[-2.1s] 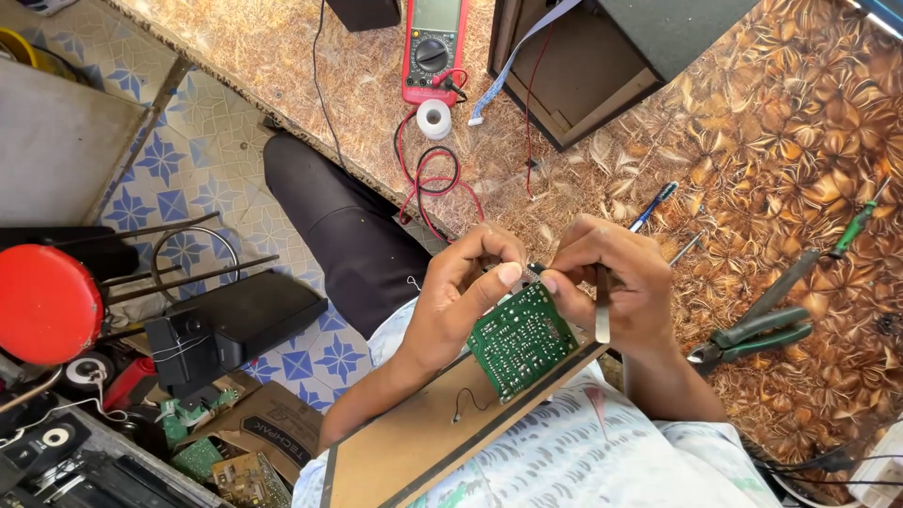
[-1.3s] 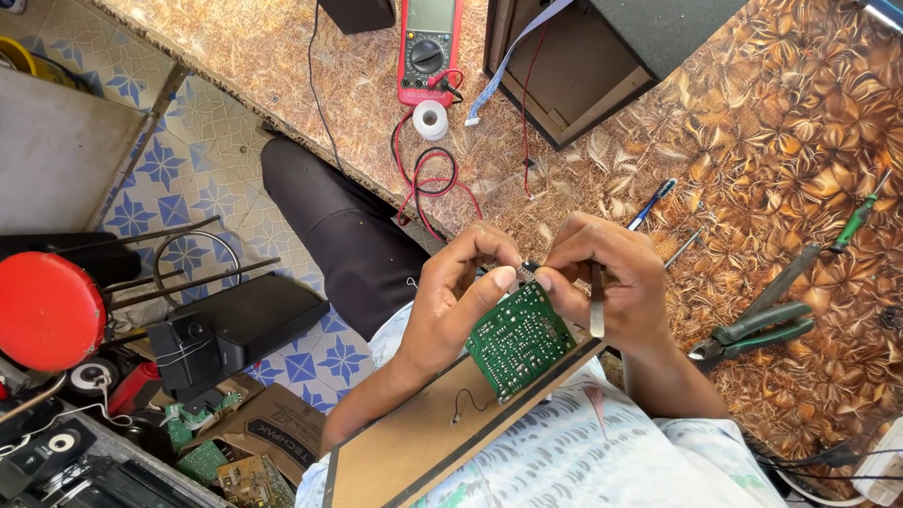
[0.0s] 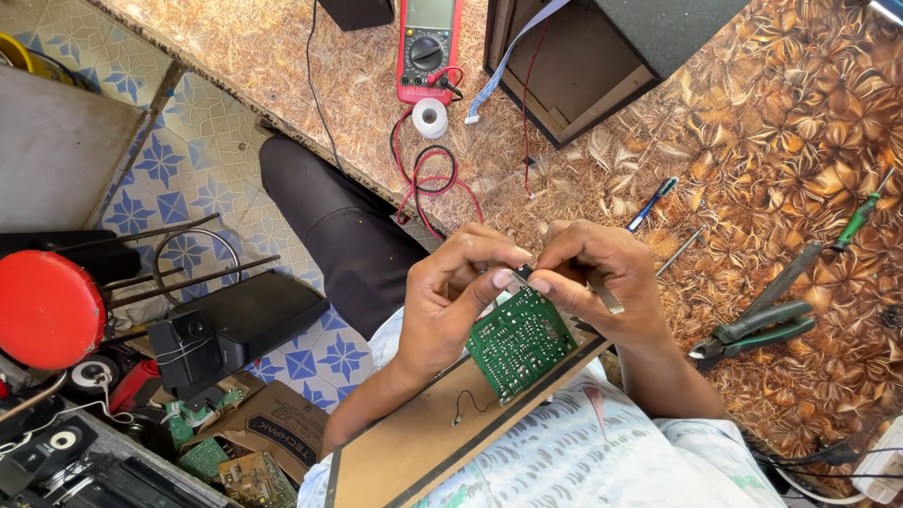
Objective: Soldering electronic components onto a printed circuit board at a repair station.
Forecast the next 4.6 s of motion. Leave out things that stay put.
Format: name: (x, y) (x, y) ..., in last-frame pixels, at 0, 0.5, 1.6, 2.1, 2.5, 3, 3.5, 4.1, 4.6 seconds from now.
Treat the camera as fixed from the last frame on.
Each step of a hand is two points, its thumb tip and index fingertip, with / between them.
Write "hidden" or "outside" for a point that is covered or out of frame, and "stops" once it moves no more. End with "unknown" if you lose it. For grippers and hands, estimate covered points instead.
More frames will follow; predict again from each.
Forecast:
metal tweezers: (600, 289) (608, 286) (615, 276) (617, 286) (613, 289) (616, 285) (617, 275) (597, 273) (670, 360)
small black IC chip: (522, 275) (527, 274) (536, 275) (531, 281) (529, 285) (531, 285) (532, 284) (522, 274) (497, 270)
green circuit board with attached wooden panel: (519, 340) (521, 336) (532, 333) (524, 336) (522, 337) (523, 338) (523, 339) (518, 336) (520, 300)
left hand: (513, 271)/(527, 252) (518, 273)/(521, 253) (526, 280)/(531, 254) (517, 281)/(519, 263) (517, 286)/(519, 268) (517, 284)/(524, 268) (527, 293)/(531, 251) (514, 281)/(516, 251) (488, 284)/(476, 274)
right hand: (530, 277)/(535, 276) (536, 264)/(536, 261) (544, 258)/(539, 255) (541, 268)/(534, 267) (543, 270)/(535, 269) (541, 272)/(536, 272) (541, 266)/(535, 266) (529, 267)/(536, 263) (713, 377)/(608, 343)

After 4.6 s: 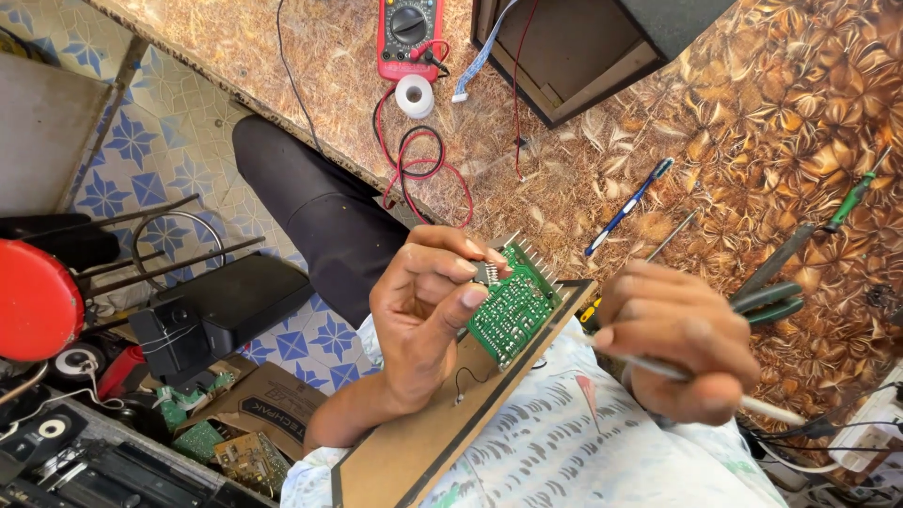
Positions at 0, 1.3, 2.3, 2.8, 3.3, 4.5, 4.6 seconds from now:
metal tweezers: (674, 373) (580, 355) (597, 364) (597, 361) (599, 355) (609, 359) (610, 361)
small black IC chip: (488, 274) (497, 279) (507, 280) (506, 281) (506, 282) (510, 291) (509, 291)
left hand: (479, 289)/(466, 278) (492, 297)/(482, 289) (502, 297)/(491, 294) (504, 298)/(490, 297) (504, 300)/(491, 296) (504, 304)/(496, 296) (504, 305)/(498, 297)
right hand: (722, 396)/(607, 351) (538, 351)/(554, 333) (547, 345)/(554, 326) (559, 340)/(557, 325) (551, 332)/(559, 313) (564, 340)/(568, 321) (563, 332)/(568, 318)

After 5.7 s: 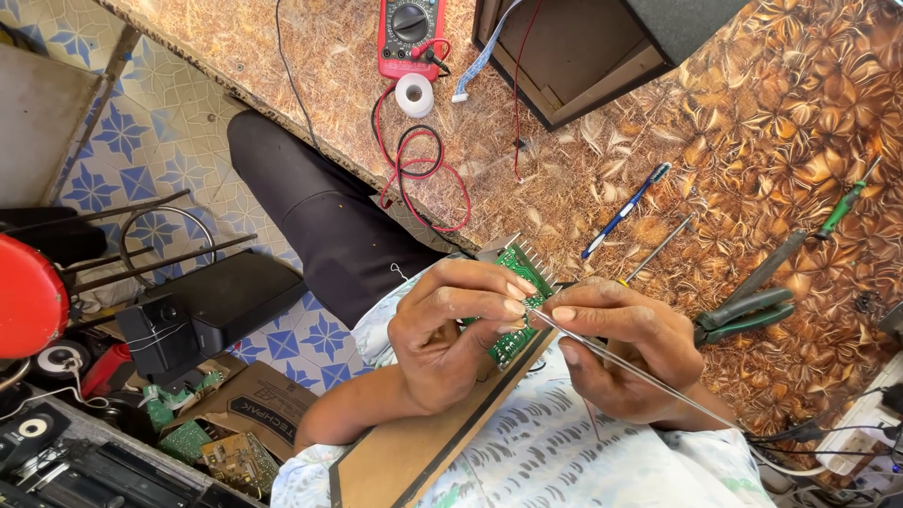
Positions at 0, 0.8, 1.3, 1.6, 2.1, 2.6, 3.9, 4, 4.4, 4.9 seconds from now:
metal tweezers: (631, 368) (668, 370) (694, 375) (702, 360) (626, 385) (616, 371) (618, 353) (614, 357) stops
small black IC chip: (526, 313) (541, 317) (556, 323) (547, 317) (523, 301) (524, 298) (526, 302) (526, 303) (526, 312) (535, 323)
green circuit board with attached wooden panel: (514, 305) (523, 308) (538, 309) (541, 307) (524, 298) (519, 297) (516, 299) (515, 300) (512, 288) (515, 282)
left hand: (504, 316)/(514, 315) (523, 318)/(529, 311) (535, 321)/(545, 315) (532, 313)/(539, 309) (493, 310)/(504, 312) (499, 316)/(511, 315) (527, 321)/(488, 283) (523, 320)/(481, 281) (527, 329)/(485, 309) (531, 334)/(493, 321)
right hand: (563, 342)/(563, 316) (567, 334)/(562, 324) (587, 341)/(576, 332) (583, 345)/(577, 328) (563, 351)/(555, 339) (575, 352)/(557, 328) (571, 337)/(561, 325) (563, 340)/(558, 327) (572, 345)/(564, 333) (582, 353)/(575, 341)

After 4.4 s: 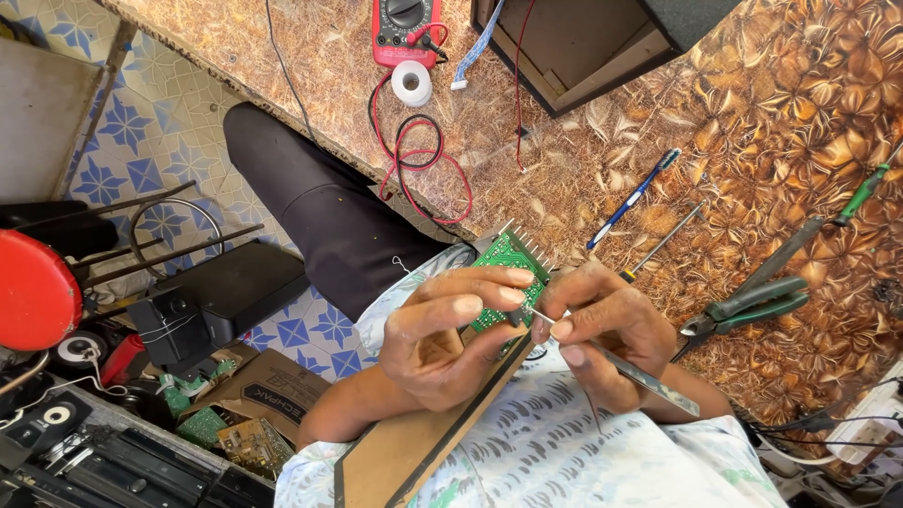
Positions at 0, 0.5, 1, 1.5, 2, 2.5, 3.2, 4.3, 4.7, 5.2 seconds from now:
metal tweezers: (614, 360) (615, 366) (602, 379) (605, 372) (629, 379) (648, 385) (660, 379) (681, 319) (685, 379) (687, 389)
small black IC chip: (519, 315) (528, 327) (530, 324) (516, 316) (523, 333) (530, 332) (532, 330) (541, 328) (542, 316) (541, 314)
left hand: (521, 331)/(475, 313) (524, 337)/(482, 326) (524, 335)/(482, 317) (511, 325)/(498, 305) (504, 337)/(515, 329) (500, 333)/(526, 322) (507, 332)/(532, 316) (528, 326)/(551, 310) (530, 319)/(549, 298) (527, 318)/(546, 293)
right hand: (569, 346)/(560, 335) (579, 356)/(572, 343) (572, 365)/(555, 359) (567, 354)/(558, 339) (572, 374)/(564, 348) (598, 387)/(571, 348) (598, 368)/(572, 345) (592, 324)/(604, 323) (578, 343)/(590, 364) (585, 348)/(591, 367)

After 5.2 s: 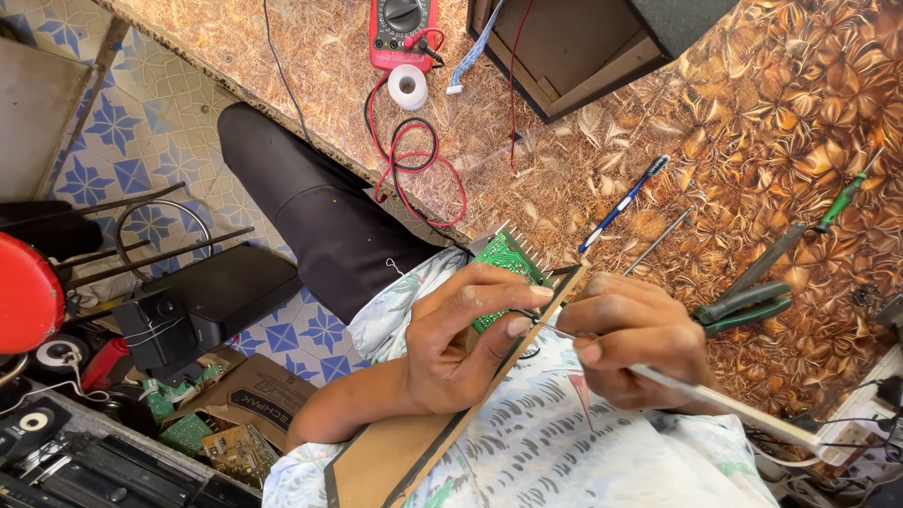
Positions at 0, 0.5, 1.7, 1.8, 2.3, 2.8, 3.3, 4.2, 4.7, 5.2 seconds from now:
metal tweezers: (677, 385) (607, 335) (614, 336) (613, 335) (610, 225) (608, 168) stops
small black IC chip: (536, 310) (528, 305) (548, 320) (548, 320) (546, 314) (543, 307) (541, 300) (617, 255) (587, 326) (558, 347)
green circuit board with attached wooden panel: (502, 277) (498, 273) (502, 277) (502, 276) (502, 280) (489, 278) (486, 280) (515, 298) (484, 315) (467, 333)
left hand: (522, 315)/(541, 290) (508, 322)/(520, 321) (531, 328)/(549, 335) (531, 328)/(549, 335) (535, 334)/(547, 325) (540, 321)/(547, 306) (506, 309)/(531, 291) (454, 278)/(463, 262) (425, 266)/(512, 272) (400, 270)/(488, 302)
right hand: (579, 345)/(584, 364) (550, 318)/(544, 296) (574, 325)/(555, 310) (573, 323)/(554, 308) (647, 157)/(655, 182) (601, 175)/(605, 174) (535, 303)/(546, 267) (623, 260)/(621, 247) (596, 332)/(591, 309) (574, 358)/(567, 348)

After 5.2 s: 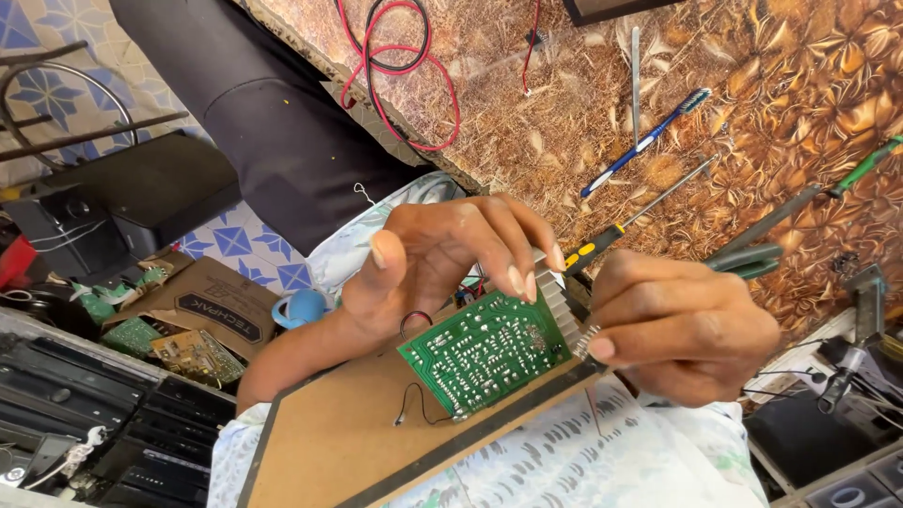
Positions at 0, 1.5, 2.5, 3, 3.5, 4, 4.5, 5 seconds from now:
small black IC chip: (587, 343) (540, 315) (533, 306) (535, 308) stops
green circuit board with attached wooden panel: (487, 350) (462, 331) stops
left hand: (384, 241)/(511, 290) (410, 234)/(505, 270) (420, 234)/(508, 266) (430, 237)/(513, 268) (430, 238)/(516, 269) (438, 235)/(516, 266) (433, 233)/(513, 267) (452, 240)/(516, 263)
right hand: (609, 361)/(599, 345) (544, 322)/(537, 303) (545, 317)/(538, 298) (547, 323)/(542, 302) (545, 328)/(547, 306) (553, 332)/(545, 306) (551, 329)/(543, 303) (555, 318)/(557, 299)

